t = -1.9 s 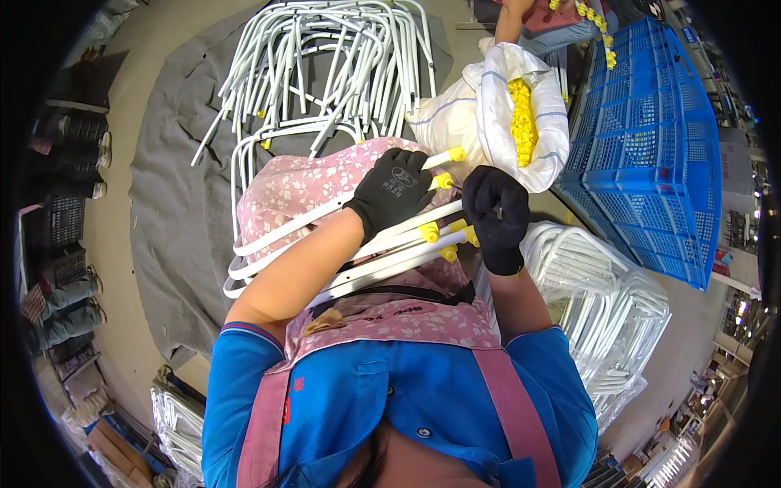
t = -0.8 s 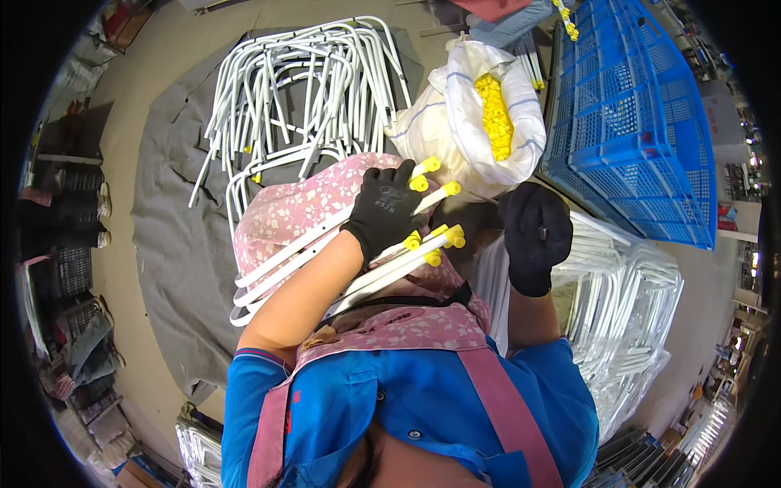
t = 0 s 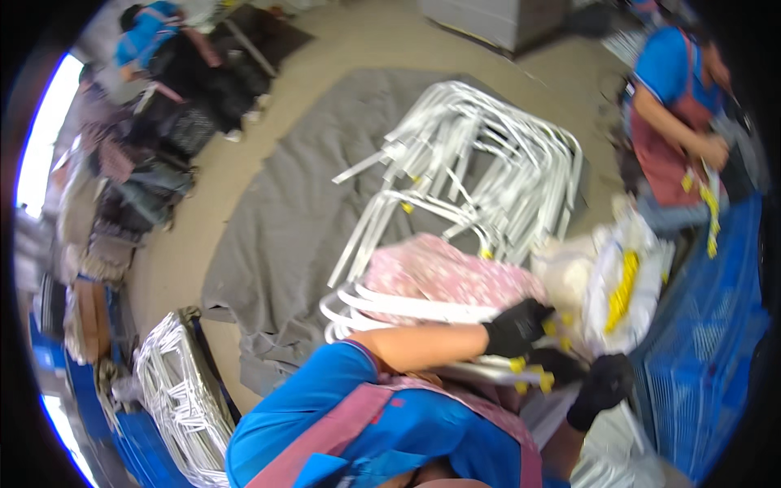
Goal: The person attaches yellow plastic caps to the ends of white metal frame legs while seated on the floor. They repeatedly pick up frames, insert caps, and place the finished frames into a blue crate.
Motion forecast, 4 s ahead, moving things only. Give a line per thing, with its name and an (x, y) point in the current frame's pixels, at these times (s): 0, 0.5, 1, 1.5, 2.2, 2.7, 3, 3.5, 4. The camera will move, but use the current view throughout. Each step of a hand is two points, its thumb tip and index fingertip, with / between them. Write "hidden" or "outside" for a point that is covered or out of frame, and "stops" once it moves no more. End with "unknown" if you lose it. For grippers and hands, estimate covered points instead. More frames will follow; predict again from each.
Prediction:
bundle of white metal frames: (421, 325) (414, 323) (422, 321) (426, 320) (437, 327) (443, 335) (438, 330) (450, 320) (451, 319)
thin metal rod tool: (582, 361) (573, 359) (582, 363) (585, 356) (564, 368) (549, 387) (539, 393) (558, 385) (552, 368)
left hand: (544, 338)/(555, 316) (536, 340)/(545, 327) (538, 344)/(539, 335) (539, 347)/(543, 337) (521, 352)/(531, 340) (504, 359)/(519, 345) (490, 358)/(501, 346) (523, 356)/(535, 336) (524, 346)/(529, 336)
right hand: (621, 374)/(609, 380) (608, 372)/(597, 380) (596, 376)/(599, 380) (599, 367)/(595, 373) (568, 391)/(562, 387) (566, 432)/(567, 407) (554, 436)/(556, 413) (563, 426)/(571, 406) (549, 396)/(556, 384)

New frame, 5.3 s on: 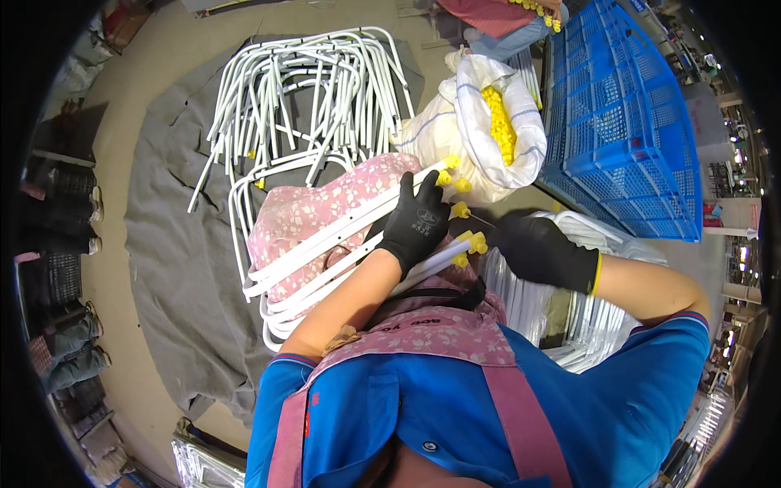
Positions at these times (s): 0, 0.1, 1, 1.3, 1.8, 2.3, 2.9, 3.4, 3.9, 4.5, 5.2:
thin metal rod tool: (483, 221) (488, 227) (506, 249) (509, 245) (502, 246) hidden hidden hidden (503, 274) (501, 265) (483, 259)
left hand: (443, 219)/(440, 209) (439, 215)/(435, 202) (455, 243)/(453, 222) (450, 244)/(447, 226) (447, 243)/(443, 231) (441, 241)/(440, 224) (440, 240)/(438, 226) (446, 242)/(442, 228) (444, 249)/(458, 232) (444, 249)/(449, 229) (451, 250)/(454, 224)
right hand: (501, 246)/(498, 242) (525, 260)/(517, 254) (546, 288)/(534, 263) (549, 286)/(536, 258) (545, 294)/(531, 263) (491, 263)/(494, 255) (486, 248)/(489, 241) (498, 271)/(496, 260) (546, 295)/(539, 278) (536, 296)/(529, 278) (502, 301)/(495, 276)

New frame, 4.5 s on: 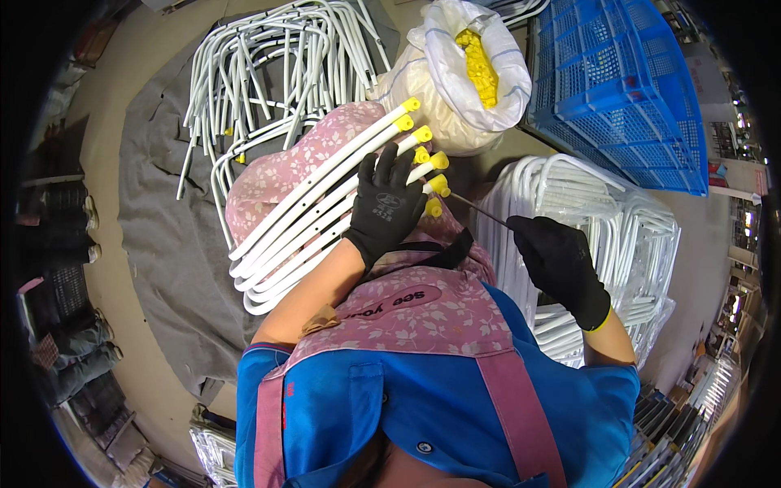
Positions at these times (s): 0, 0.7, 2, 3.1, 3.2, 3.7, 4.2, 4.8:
thin metal rod tool: (480, 210) (459, 204) hidden (510, 202) (508, 201) (485, 210) (472, 204) (459, 198)
left hand: (420, 198)/(424, 177) (429, 200)/(429, 170) (424, 194)/(420, 176) (417, 213)/(413, 193) (415, 220)/(410, 200) (420, 206)/(419, 183) stops
right hand: (523, 243)/(513, 223) (485, 251)/(474, 223) (460, 207)/(453, 193) (561, 245)/(528, 235) (563, 246)/(528, 236) (533, 255)/(511, 251) (449, 147)/(433, 149) (481, 222)/(466, 223)

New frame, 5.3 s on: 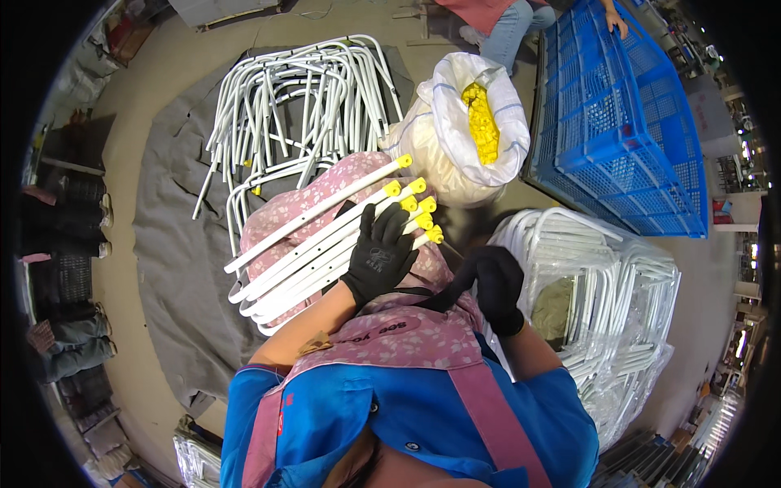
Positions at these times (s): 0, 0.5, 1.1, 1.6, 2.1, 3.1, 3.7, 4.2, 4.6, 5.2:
bundle of white metal frames: (320, 254) (326, 246) (330, 244) (325, 257) (323, 253) (301, 275) (226, 335) (156, 310) (112, 344) (199, 301)
thin metal rod tool: (453, 250) (539, 239) hidden hidden hidden hidden hidden hidden hidden hidden
left hand: (414, 254)/(416, 232) (413, 253)/(412, 228) (408, 259)/(409, 235) (411, 258)/(409, 239) (359, 271)/(356, 252) (265, 304)/(253, 287) (152, 389)/(125, 338) (94, 333)/(70, 328) unknown
right hand: (472, 264)/(464, 254) (569, 272)/(546, 258) (459, 116)/(452, 127) (463, 159)/(461, 150) (389, 153)/(385, 136) (301, 304)/(281, 293) (332, 352)/(259, 266) (303, 288)/(254, 194) (238, 371)/(189, 297) (229, 148)/(194, 195)

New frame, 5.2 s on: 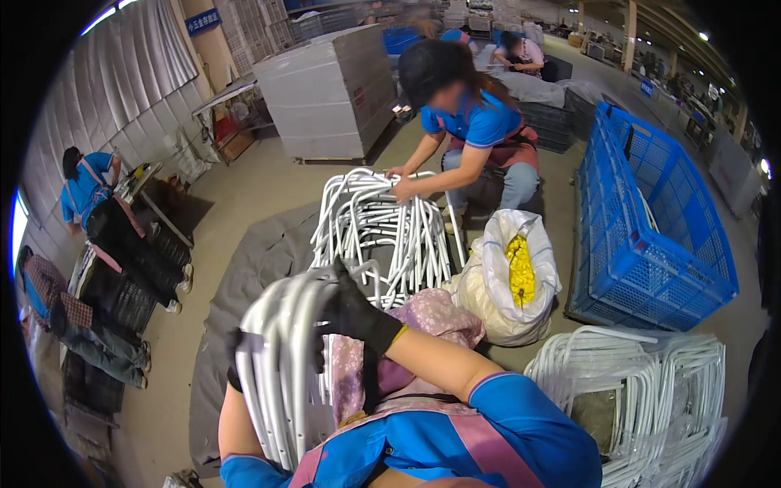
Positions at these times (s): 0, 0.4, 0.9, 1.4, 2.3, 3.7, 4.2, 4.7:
bundle of white metal frames: (287, 354) (324, 360) (300, 348) (304, 332) (303, 306) (422, 384) (418, 382) (399, 359)
left hand: (254, 332)/(292, 316) (297, 439)/(325, 401) (262, 466)/(302, 424) (271, 454)/(297, 424) (331, 405)/(308, 386) (337, 365)/(351, 360) (339, 357)/(349, 352) (343, 357)/(355, 352)
right hand: (338, 262)/(301, 287) (386, 259)/(335, 256) (357, 242)/(313, 242) (393, 209)/(345, 204) (289, 404)/(274, 385) (366, 323)/(365, 312) (378, 310)/(380, 301) (412, 397)/(397, 390)

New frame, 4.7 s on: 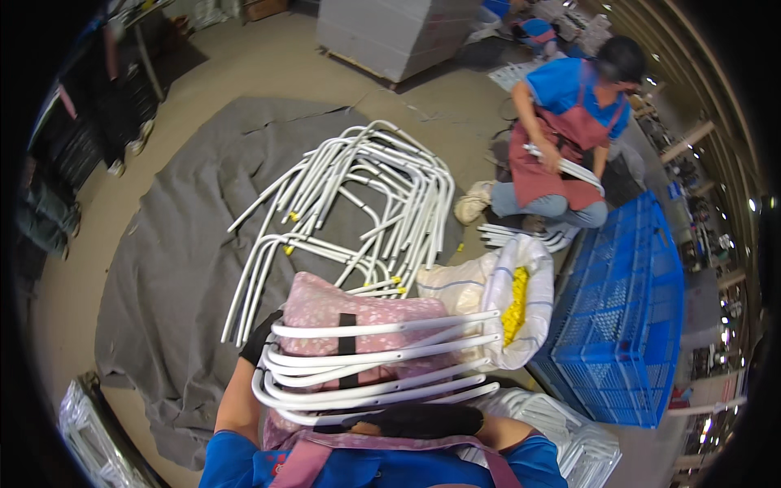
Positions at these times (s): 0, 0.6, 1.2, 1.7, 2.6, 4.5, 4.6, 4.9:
bundle of white metal frames: (366, 366) (361, 375) (358, 376) (356, 376) (362, 376) (385, 372) stops
left hand: (291, 322)/(305, 317) (280, 326)/(293, 319) (278, 325)/(290, 318) (275, 326)/(284, 319) (260, 295)/(267, 286) (403, 372)/(398, 353) (403, 366)/(395, 353) (412, 356)/(400, 347)
right hand: (390, 445)/(367, 424) (387, 368)/(397, 336) (387, 366)/(397, 337) (386, 364)/(399, 342) (449, 321)/(456, 306) (504, 320)/(513, 311) (512, 319)/(516, 312) (522, 317)/(517, 307)

